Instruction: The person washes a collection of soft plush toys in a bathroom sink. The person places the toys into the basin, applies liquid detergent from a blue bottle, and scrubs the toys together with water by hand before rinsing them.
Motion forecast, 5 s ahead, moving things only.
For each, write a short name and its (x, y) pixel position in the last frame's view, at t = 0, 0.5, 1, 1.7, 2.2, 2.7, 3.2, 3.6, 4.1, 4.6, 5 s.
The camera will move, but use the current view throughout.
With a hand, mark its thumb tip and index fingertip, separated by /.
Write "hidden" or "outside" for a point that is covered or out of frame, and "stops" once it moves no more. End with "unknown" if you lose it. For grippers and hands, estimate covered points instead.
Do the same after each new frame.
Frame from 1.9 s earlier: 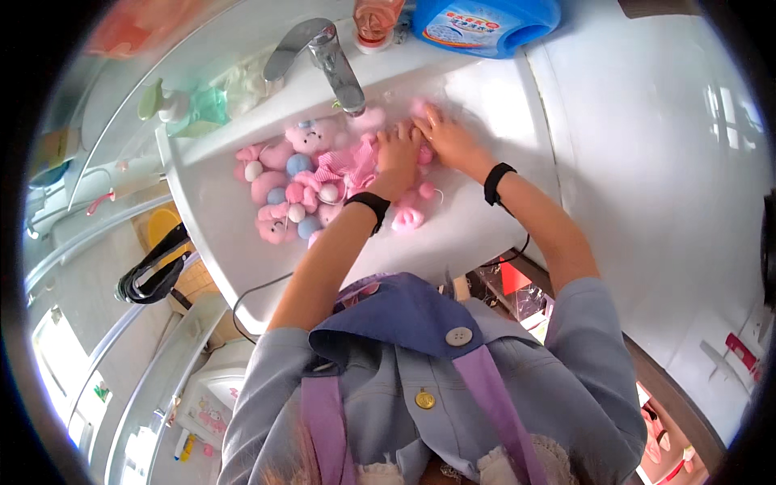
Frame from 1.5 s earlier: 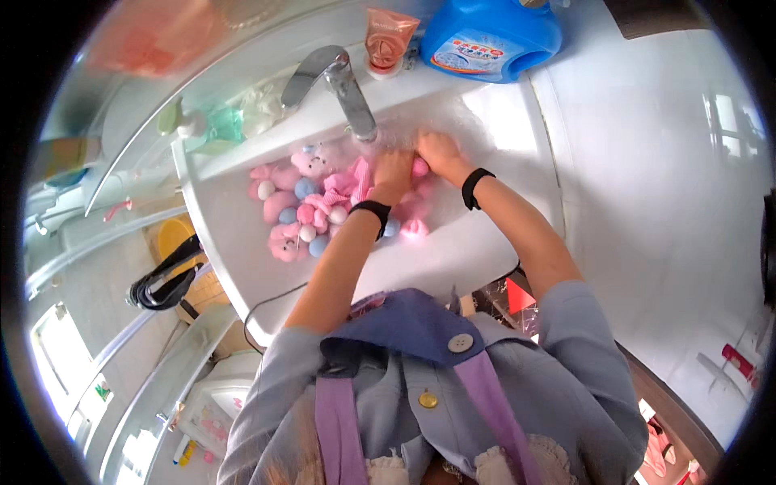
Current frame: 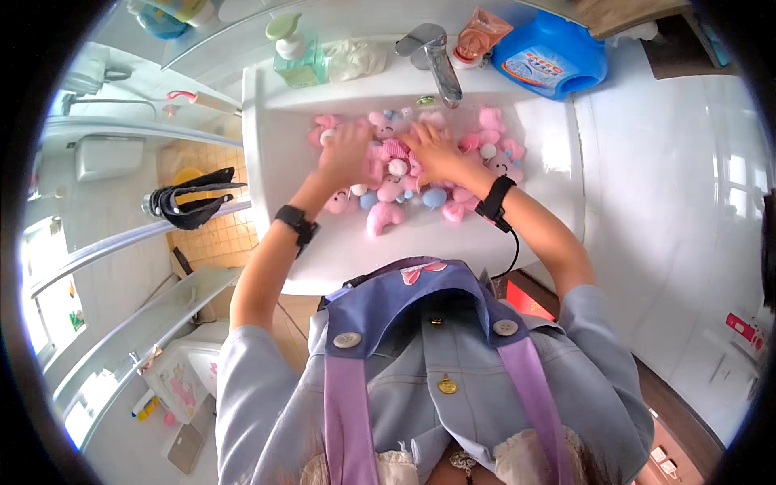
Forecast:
strung bunch of pink plush toys and pom-poms: (406, 167) (421, 161) (429, 157) (417, 171) (412, 168) (403, 171) (404, 178) (409, 162) (396, 166) (401, 164) (409, 165)
left hand: (374, 185)/(378, 131) (371, 174)/(364, 140) (374, 165)/(373, 138) (399, 151)/(402, 142) (397, 151)/(400, 135) (423, 175)/(441, 136) (423, 153)/(424, 150) (458, 178)/(472, 134) (464, 158)/(465, 145) (451, 175)/(463, 156) (458, 141)/(463, 141)
right hand: (423, 182)/(404, 135) (383, 179)/(371, 144) (391, 161)/(381, 138) (433, 155)/(426, 129) (418, 163)/(416, 136) (455, 152)/(452, 128) (455, 155)/(450, 134) (496, 175)/(492, 141) (481, 160)/(481, 158) (502, 158)/(518, 139) (485, 160)/(487, 143)

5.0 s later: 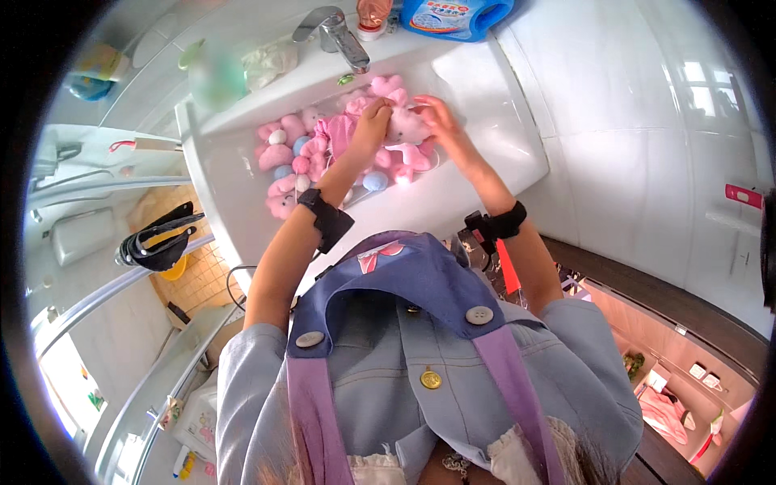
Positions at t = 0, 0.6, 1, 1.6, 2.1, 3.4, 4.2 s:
strung bunch of pink plush toys and pom-poms: (347, 143) (332, 150) (337, 152) (351, 149) (337, 148) (322, 153) (341, 146)
left hand: (390, 107)/(395, 106) (385, 94)/(428, 99) (385, 112)/(425, 125) (329, 127)/(348, 130) (340, 140)/(359, 142) (325, 110)/(331, 71) (342, 160)/(352, 149)
right hand: (417, 114)/(418, 100) (424, 97)/(420, 96) (402, 111)/(400, 105) (444, 78)/(434, 99) (415, 89)/(405, 101) (376, 115)/(371, 116) (381, 137)/(380, 134)

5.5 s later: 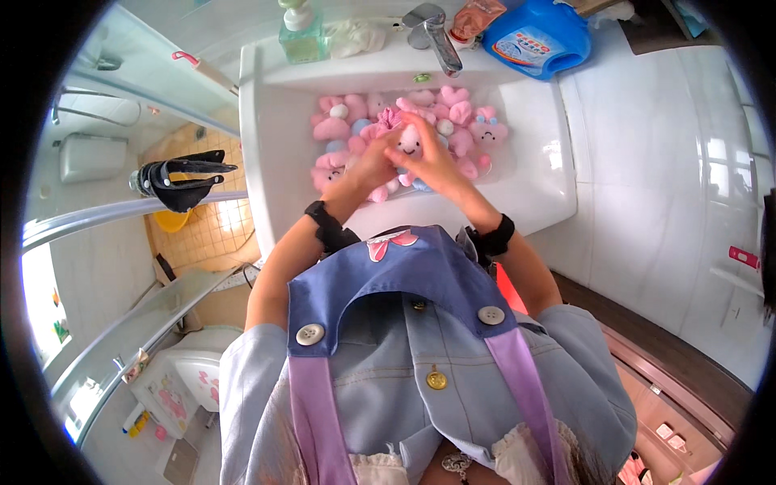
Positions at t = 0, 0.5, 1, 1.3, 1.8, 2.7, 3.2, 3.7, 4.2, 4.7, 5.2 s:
left hand: (396, 126)/(406, 123) (389, 102)/(429, 108) (401, 138)/(416, 146) (319, 111)/(325, 107) (337, 178)/(333, 161) (292, 109)/(306, 93) (333, 181)/(343, 135) (357, 140)/(357, 136) (334, 172)/(334, 130) (353, 151)/(354, 142) (377, 170)/(375, 156)
right hand: (402, 139)/(412, 109) (416, 143)/(431, 109) (475, 131)/(475, 127) (480, 127)/(480, 126) (548, 105)/(545, 119) (511, 140)/(521, 125) (462, 143)/(474, 118) (455, 152)/(461, 153) (472, 140)/(487, 119) (467, 138)/(470, 128) (452, 150)/(457, 128)

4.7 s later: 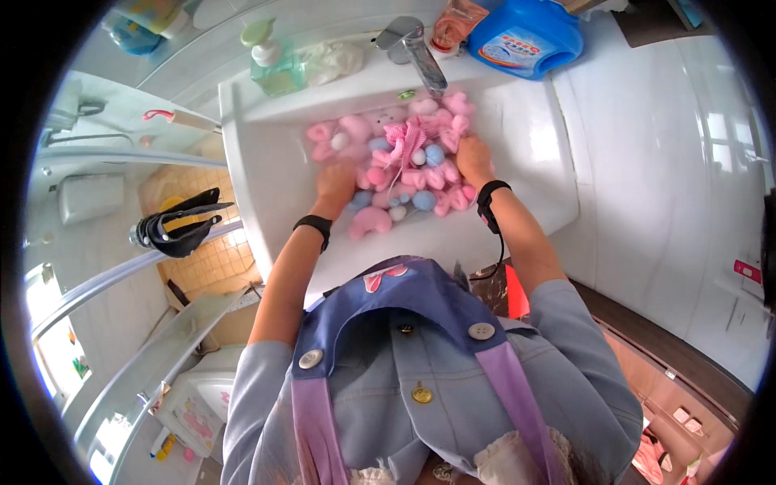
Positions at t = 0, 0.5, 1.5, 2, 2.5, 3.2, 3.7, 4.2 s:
left hand: (346, 174)/(346, 164) (371, 193)/(367, 179) (349, 206)/(343, 174) (327, 175)/(320, 167) (344, 164)/(362, 167) (364, 165)/(379, 184) (361, 170)/(367, 171) (364, 165)/(364, 162)
right hand: (461, 145)/(463, 133) (446, 162)/(449, 139) (452, 169)/(434, 156) (498, 144)/(482, 140) (411, 187)/(404, 170) (401, 179)/(396, 168) (423, 171)/(417, 152) (440, 169)/(441, 160)

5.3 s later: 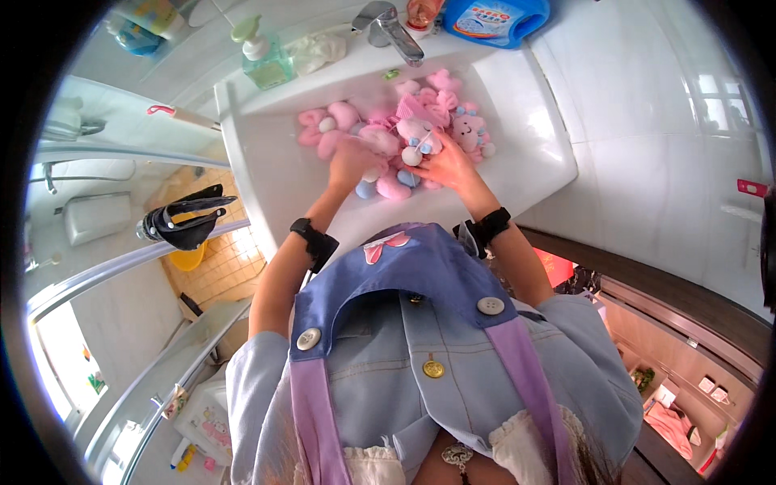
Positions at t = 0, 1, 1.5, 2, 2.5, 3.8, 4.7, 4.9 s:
left hand: (374, 156)/(360, 141) (349, 143)/(350, 152) (360, 168)/(361, 160) (408, 176)/(397, 143) (381, 148)/(378, 150) (408, 176)/(411, 154) (365, 169)/(377, 159) (349, 156)/(358, 156)
right hand: (438, 126)/(415, 130) (428, 134)/(424, 138) (415, 181)/(407, 161) (401, 151)/(410, 160) (437, 121)/(426, 128) (425, 150)/(424, 124) (421, 160)/(422, 139) (388, 187)/(385, 163)

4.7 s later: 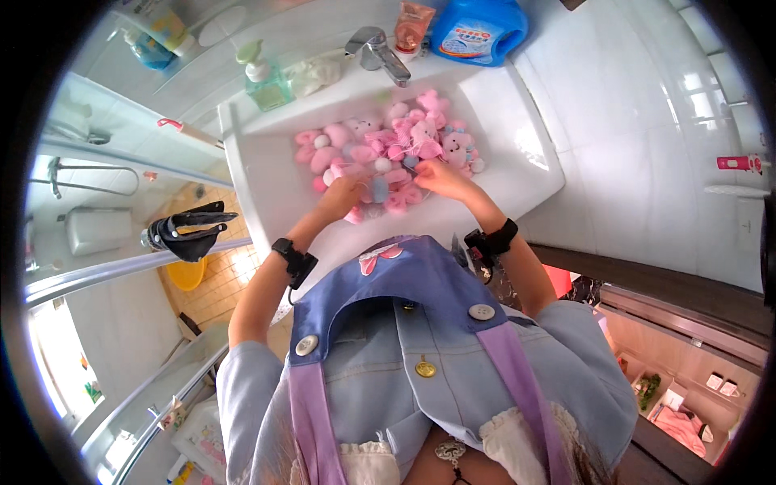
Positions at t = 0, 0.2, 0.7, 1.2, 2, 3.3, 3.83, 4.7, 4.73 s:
left hand: (360, 187)/(371, 178) (344, 175)/(353, 175) (340, 175)/(339, 174) (346, 228)/(352, 209) (335, 193)/(326, 162) (340, 155)/(356, 159) (358, 170)/(368, 167) (322, 176)/(325, 180) (318, 176)/(320, 181)
right hand: (412, 177)/(413, 157) (382, 204)/(378, 181) (394, 170)/(394, 172) (401, 225)/(395, 216) (415, 149)/(415, 130) (407, 137)/(409, 148) (404, 145)/(401, 155) (457, 162)/(447, 139) (458, 162)/(448, 139)

